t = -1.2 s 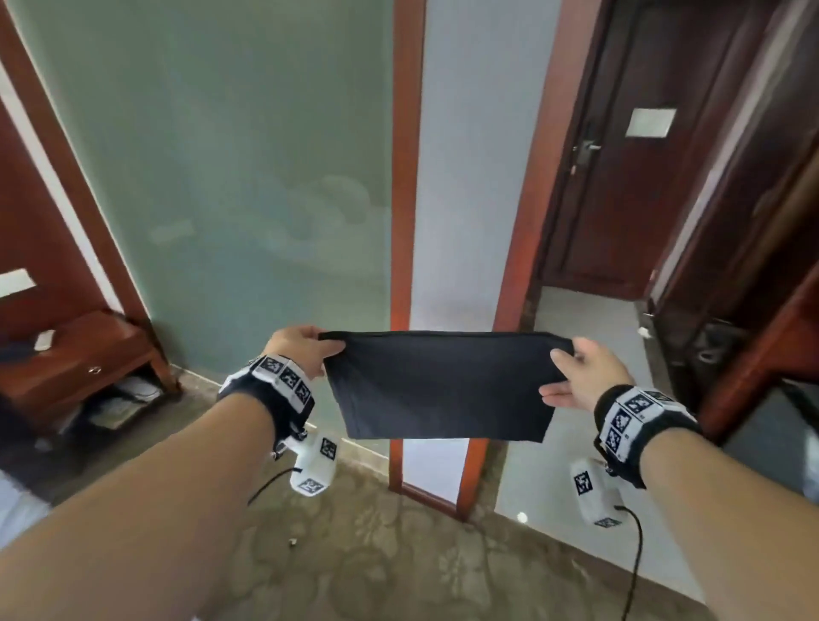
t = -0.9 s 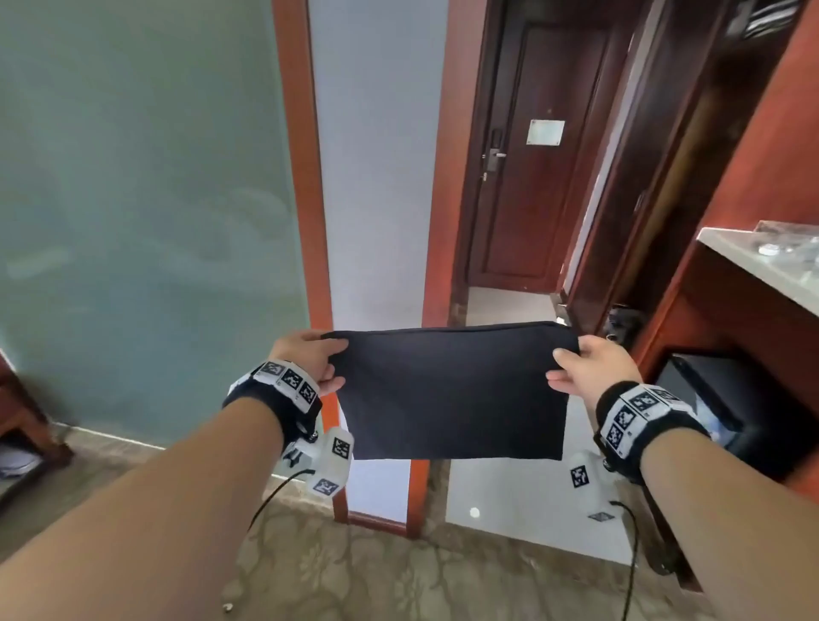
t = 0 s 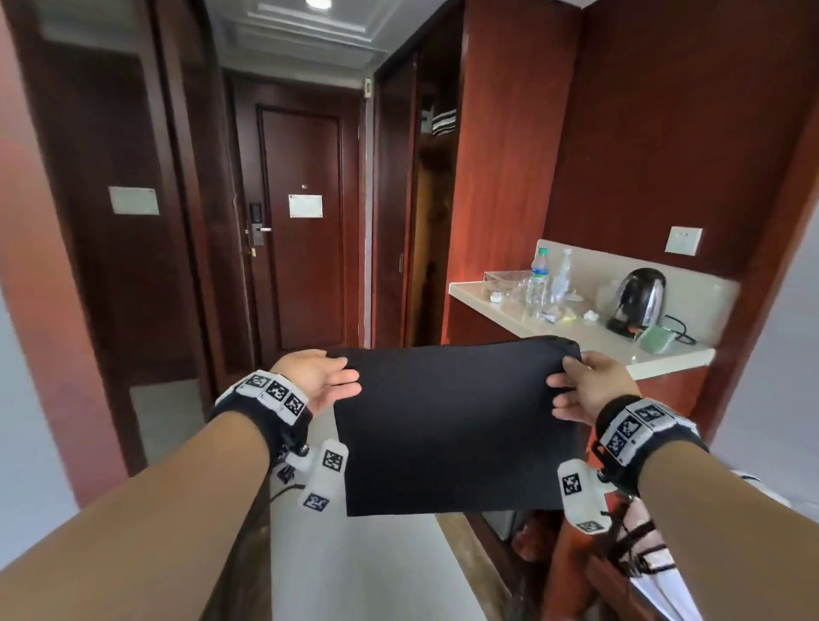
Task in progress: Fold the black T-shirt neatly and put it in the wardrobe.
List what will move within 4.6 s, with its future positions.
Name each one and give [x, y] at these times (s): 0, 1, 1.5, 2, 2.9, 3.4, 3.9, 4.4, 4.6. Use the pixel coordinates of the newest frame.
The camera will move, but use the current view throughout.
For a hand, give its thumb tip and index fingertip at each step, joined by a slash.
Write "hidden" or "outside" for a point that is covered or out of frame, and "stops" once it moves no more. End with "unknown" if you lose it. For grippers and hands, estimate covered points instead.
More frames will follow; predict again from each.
folded black T-shirt: [457, 429] [388, 275] [374, 234] [377, 201] [413, 124] [430, 94] [432, 92] [437, 89] [442, 85]
left hand: [339, 370]/[337, 360] [335, 249]/[330, 248] [338, 216]/[340, 201] [346, 203]/[351, 176] [398, 138]/[388, 113] [418, 108]/[407, 84] [425, 103]/[413, 81] [425, 102]/[416, 79] [430, 98]/[420, 75]
right hand: [568, 363]/[567, 363] [446, 262]/[448, 263] [414, 224]/[416, 223] [398, 203]/[411, 187] [429, 134]/[429, 101] [444, 103]/[441, 69] [440, 98]/[437, 68] [449, 88]/[446, 66] [455, 84]/[453, 61]

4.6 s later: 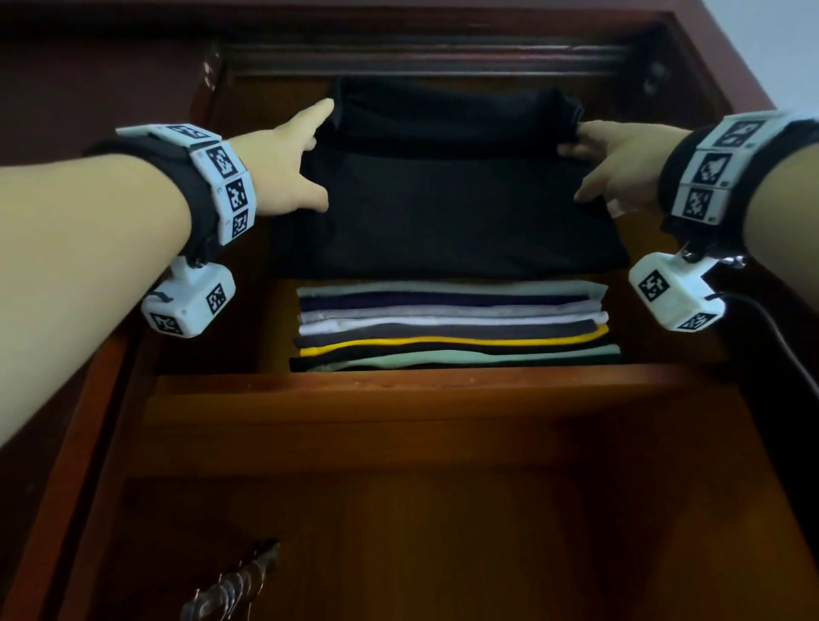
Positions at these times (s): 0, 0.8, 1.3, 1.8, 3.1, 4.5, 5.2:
folded black T-shirt: [448, 182] [454, 203] [451, 197] [453, 207] [449, 279] [451, 277] [459, 278]
left hand: [324, 201]/[324, 96] [338, 209]/[344, 118] [334, 208]/[340, 117] [333, 214]/[334, 128] [329, 277]/[331, 276] [310, 291]/[303, 295] [339, 303]/[315, 297]
right hand: [579, 197]/[566, 133] [575, 217]/[556, 161] [566, 209]/[550, 150] [564, 219]/[546, 163] [572, 285]/[555, 284] [597, 271]/[591, 266] [609, 267]/[595, 263]

